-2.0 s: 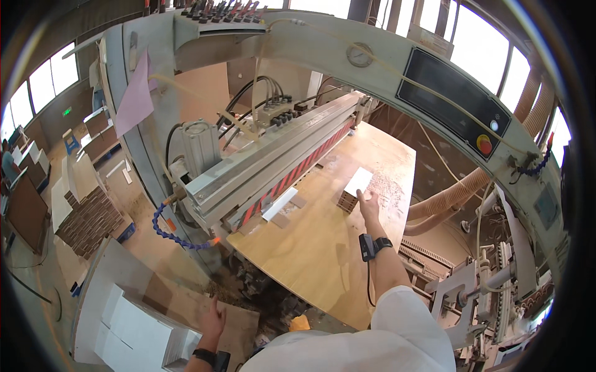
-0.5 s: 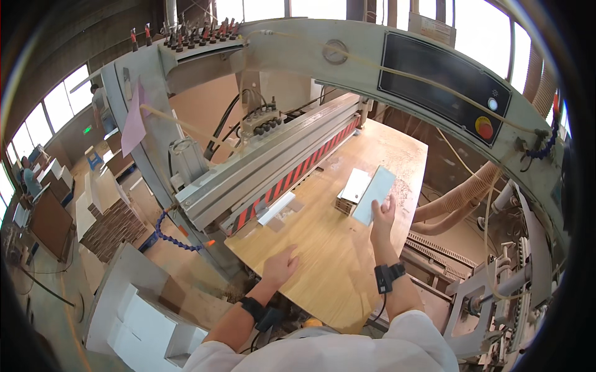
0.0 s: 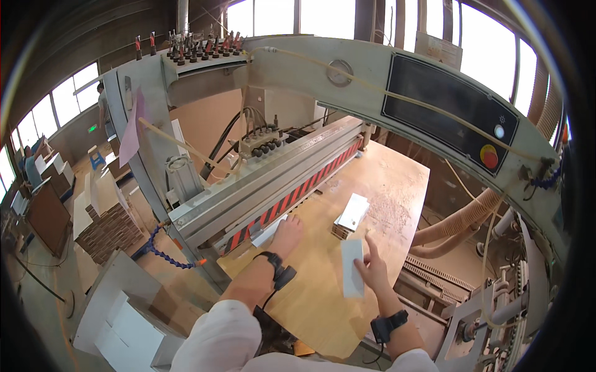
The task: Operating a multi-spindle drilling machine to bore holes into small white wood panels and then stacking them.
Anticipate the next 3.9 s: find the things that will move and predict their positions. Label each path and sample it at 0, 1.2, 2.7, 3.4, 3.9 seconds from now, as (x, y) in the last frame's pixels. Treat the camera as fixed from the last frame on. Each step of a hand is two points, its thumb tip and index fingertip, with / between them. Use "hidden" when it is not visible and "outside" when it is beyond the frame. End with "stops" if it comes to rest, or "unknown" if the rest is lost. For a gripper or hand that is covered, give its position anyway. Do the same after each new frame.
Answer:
small white wood panel: (268, 232) (219, 352) hidden hidden hidden
small white wood panel: (352, 268) (285, 227) (274, 229) stops
small white wood panel: (353, 211) (353, 211) (357, 211) (345, 240) (344, 252)
left hand: (301, 229)/(301, 224) (226, 361)/(211, 344) (215, 315)/(204, 299) (284, 282)/(280, 273) (291, 253)/(290, 248)
right hand: (361, 261)/(372, 237) (293, 220)/(299, 210) (357, 218)/(366, 220) (341, 252)/(344, 249) (353, 255)/(355, 250)

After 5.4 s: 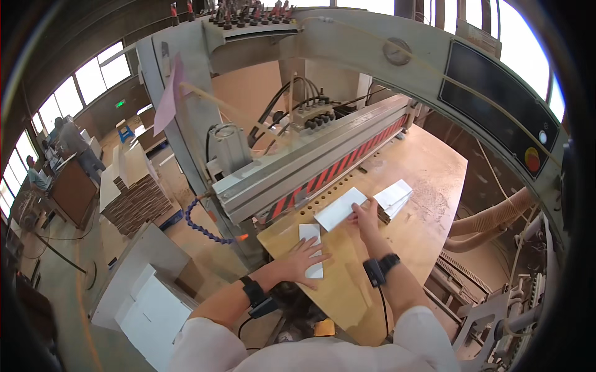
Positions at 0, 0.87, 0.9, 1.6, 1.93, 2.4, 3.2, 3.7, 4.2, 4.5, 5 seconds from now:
small white wood panel: (311, 250) (303, 276) (300, 279) (219, 319) (217, 321) hidden hidden hidden hidden hidden hidden
small white wood panel: (341, 208) (306, 209) (303, 209) (312, 207) stops
small white wood panel: (393, 194) (393, 194) (393, 194) (393, 194) (393, 194) (393, 194) (398, 199) (388, 231) (396, 236) (402, 261) (409, 280)
left hand: (316, 286)/(329, 256) (304, 284)/(321, 275) (301, 286)/(316, 275) (227, 329)/(220, 310) (226, 332)/(223, 316) (219, 330)/(217, 316) (331, 268)/(329, 255) (327, 268)/(325, 258) (329, 266)/(327, 257) (336, 230)/(334, 226) (353, 222)/(358, 208)
right hand: (354, 206)/(367, 194) (332, 201)/(336, 191) (330, 201)/(333, 192) (356, 225)/(356, 221) (357, 227)/(356, 226) (351, 223)/(352, 222) (394, 213)/(396, 209) (386, 229)/(388, 219) (394, 239)/(411, 217) (408, 262)/(431, 239) (427, 271)/(432, 262)

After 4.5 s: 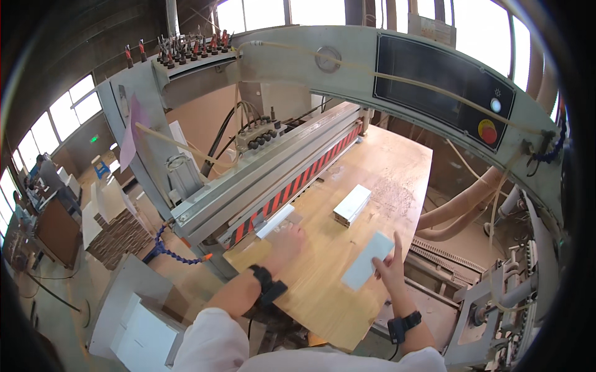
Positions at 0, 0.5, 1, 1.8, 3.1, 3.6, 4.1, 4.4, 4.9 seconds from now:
small white wood panel: (275, 221) (279, 224) (271, 306) (207, 342) hidden hidden hidden hidden hidden
small white wood panel: (368, 260) (376, 278) (295, 220) (276, 220) (276, 220) (276, 220) (276, 220) (276, 220) (271, 224)
small white wood panel: (352, 203) (352, 203) (352, 203) (352, 203) (362, 217) (337, 260) (338, 264) (340, 267) (328, 272)
left hand: (302, 240)/(300, 236) (319, 230)/(321, 216) (297, 316)/(299, 292) (221, 348)/(212, 335) (283, 282)/(281, 268) (290, 271)/(287, 260) (295, 281)/(295, 272) (297, 273)/(296, 266) (300, 217)/(300, 214)
right hand: (376, 261)/(398, 235) (399, 267)/(404, 257) (314, 210)/(319, 204) (313, 212)/(318, 204) (356, 221)/(367, 217) (330, 257)/(349, 226) (341, 269)/(356, 238) (343, 266)/(352, 241) (349, 260)/(355, 255)

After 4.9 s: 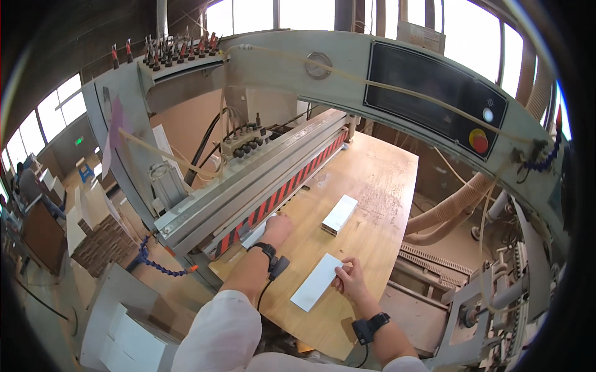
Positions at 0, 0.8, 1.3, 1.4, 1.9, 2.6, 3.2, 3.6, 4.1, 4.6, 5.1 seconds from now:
small white wood panel: (256, 232) (257, 239) (273, 302) (258, 320) (195, 363) hidden hidden hidden hidden hidden hidden
small white wood panel: (317, 282) (314, 279) (295, 228) (278, 226) (271, 223) (258, 229) stops
left hand: (285, 225)/(285, 222) (294, 252)/(295, 244) (286, 317)/(289, 292) (277, 332)/(280, 308) (211, 371)/(199, 353) (231, 332)/(231, 313) (290, 326)/(297, 309) (295, 325)/(303, 309) (299, 325)/(307, 311) (253, 344)/(252, 337) (242, 357)/(237, 346)
right hand: (336, 269)/(343, 263) (334, 267)/(332, 260) (314, 219)/(315, 213) (301, 214)/(303, 210) (287, 210)/(289, 207) (340, 278)/(343, 274) (337, 269)/(340, 268) (335, 269)/(338, 268) (333, 271)/(337, 268) (367, 233)/(372, 230) (341, 212)/(360, 196)

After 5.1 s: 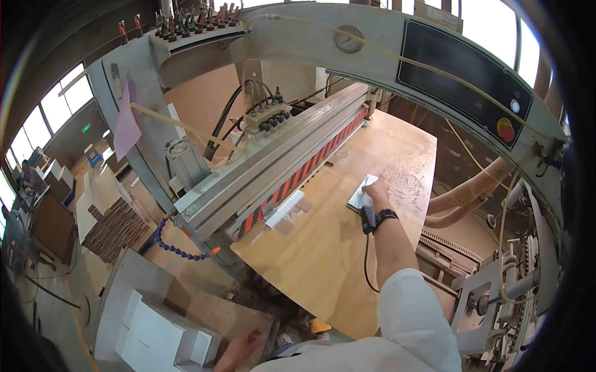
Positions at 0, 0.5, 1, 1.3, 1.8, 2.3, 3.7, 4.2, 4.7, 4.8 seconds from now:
small white wood panel: (284, 209) (279, 209) (295, 212) (301, 284) (244, 352) (221, 323) hidden hidden hidden hidden
small white wood panel: (363, 192) (392, 250) (386, 239) (319, 206) (278, 210) (297, 208) stops
small white wood panel: hidden (363, 198) (363, 198) (363, 198) (363, 198) (363, 198) (384, 202) (453, 288) (443, 292) (438, 287)
left hand: (263, 340)/(258, 330) (310, 214)/(309, 208) (314, 223)/(310, 203) (318, 295)/(318, 267) (254, 362)/(238, 346) (229, 331)/(228, 317) (315, 311)/(321, 298) (326, 274)/(331, 267) (344, 297)/(345, 289) (345, 298)/(347, 289)
right hand: (364, 191)/(383, 176) (401, 238)/(413, 215) (402, 226)/(404, 216) (338, 195)/(342, 189) (299, 195)/(302, 185) (354, 198)/(355, 191) (360, 201)/(378, 189) (444, 263)/(449, 256) (425, 270)/(443, 254) (417, 267)/(437, 249)

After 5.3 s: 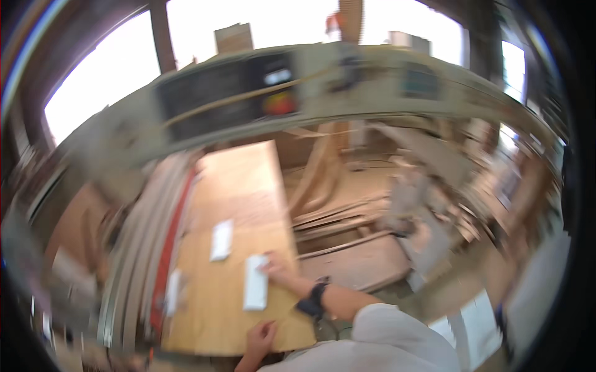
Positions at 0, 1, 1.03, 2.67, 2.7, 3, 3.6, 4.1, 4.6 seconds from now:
small white wood panel: (173, 292) (171, 293) (170, 292) outside outside hidden hidden hidden hidden
small white wood panel: (256, 282) (249, 282) (249, 282) (173, 293) stops
small white wood panel: (222, 240) (222, 240) (222, 240) (222, 240) (222, 240) (222, 240) (222, 240) (273, 216) (281, 213)
left hand: (277, 325)/(275, 320) (189, 275)/(189, 274) (189, 276)/(189, 274) outside outside outside outside (235, 349)/(226, 343) (249, 324)/(239, 316)
right hand: (262, 264)/(267, 251) (263, 262)/(264, 253) (264, 262)/(265, 253) (190, 263)/(189, 253) (193, 266)/(193, 256) (204, 283)/(205, 279) (207, 257)/(210, 247) (288, 220)/(292, 208) (281, 216)/(285, 209)

